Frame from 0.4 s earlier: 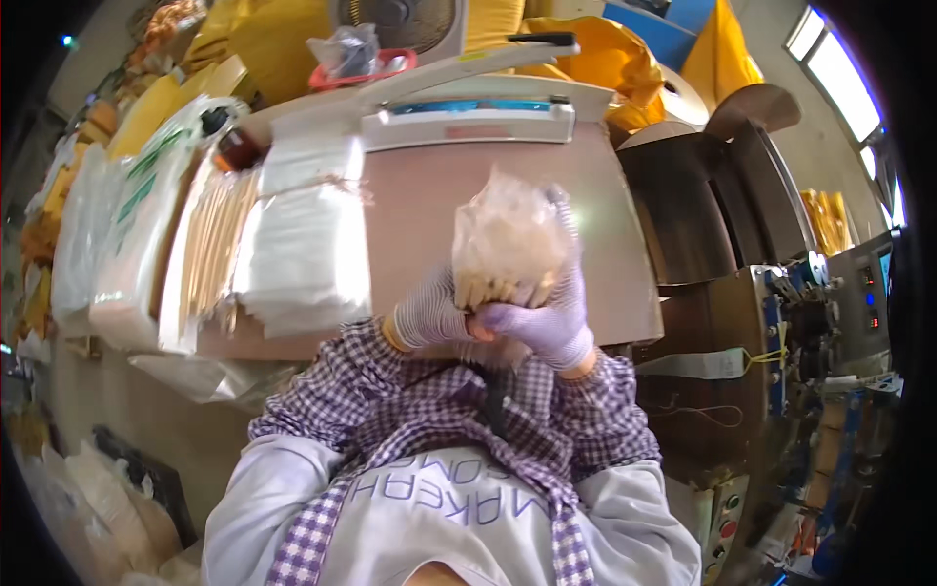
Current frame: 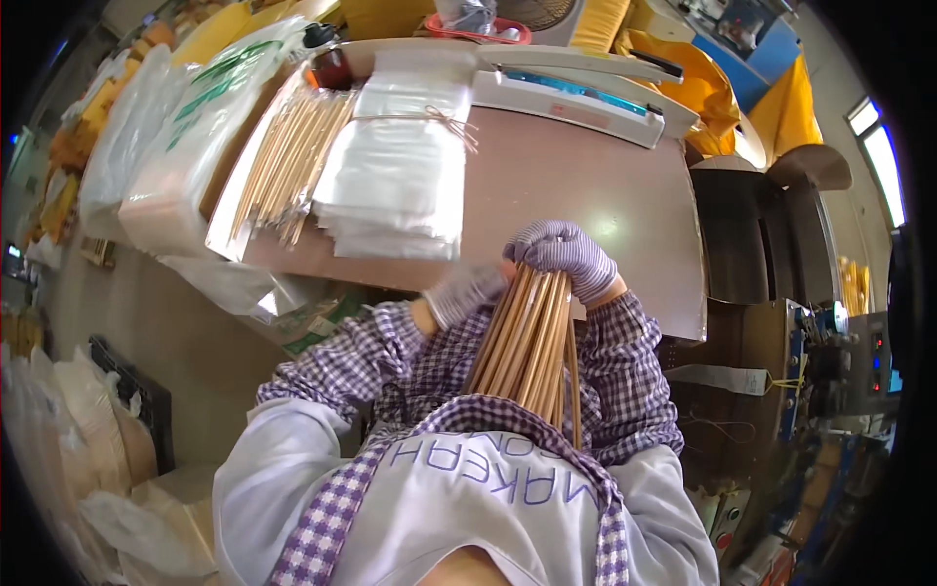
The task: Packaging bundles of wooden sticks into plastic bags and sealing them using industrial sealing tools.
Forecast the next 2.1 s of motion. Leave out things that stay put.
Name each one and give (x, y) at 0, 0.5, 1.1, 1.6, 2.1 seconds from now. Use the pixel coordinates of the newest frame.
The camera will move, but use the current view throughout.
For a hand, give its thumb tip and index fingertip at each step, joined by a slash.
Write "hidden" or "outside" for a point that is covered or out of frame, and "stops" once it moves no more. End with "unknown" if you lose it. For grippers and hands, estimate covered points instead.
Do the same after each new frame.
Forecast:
bundle of wooden sticks: (527, 340) (505, 332) (506, 331) (512, 318) (564, 236)
clear plastic bag: hidden (424, 193) (407, 211) (508, 255) (555, 150)
left hand: (512, 282)/(511, 274) (433, 156)/(436, 174) (353, 182)/(348, 206) (497, 387)/(504, 374) (590, 218)/(588, 212)
right hand: (539, 261)/(521, 251) (489, 245)/(477, 246) (494, 241)/(487, 243) (533, 350)/(542, 303) (592, 236)/(589, 205)

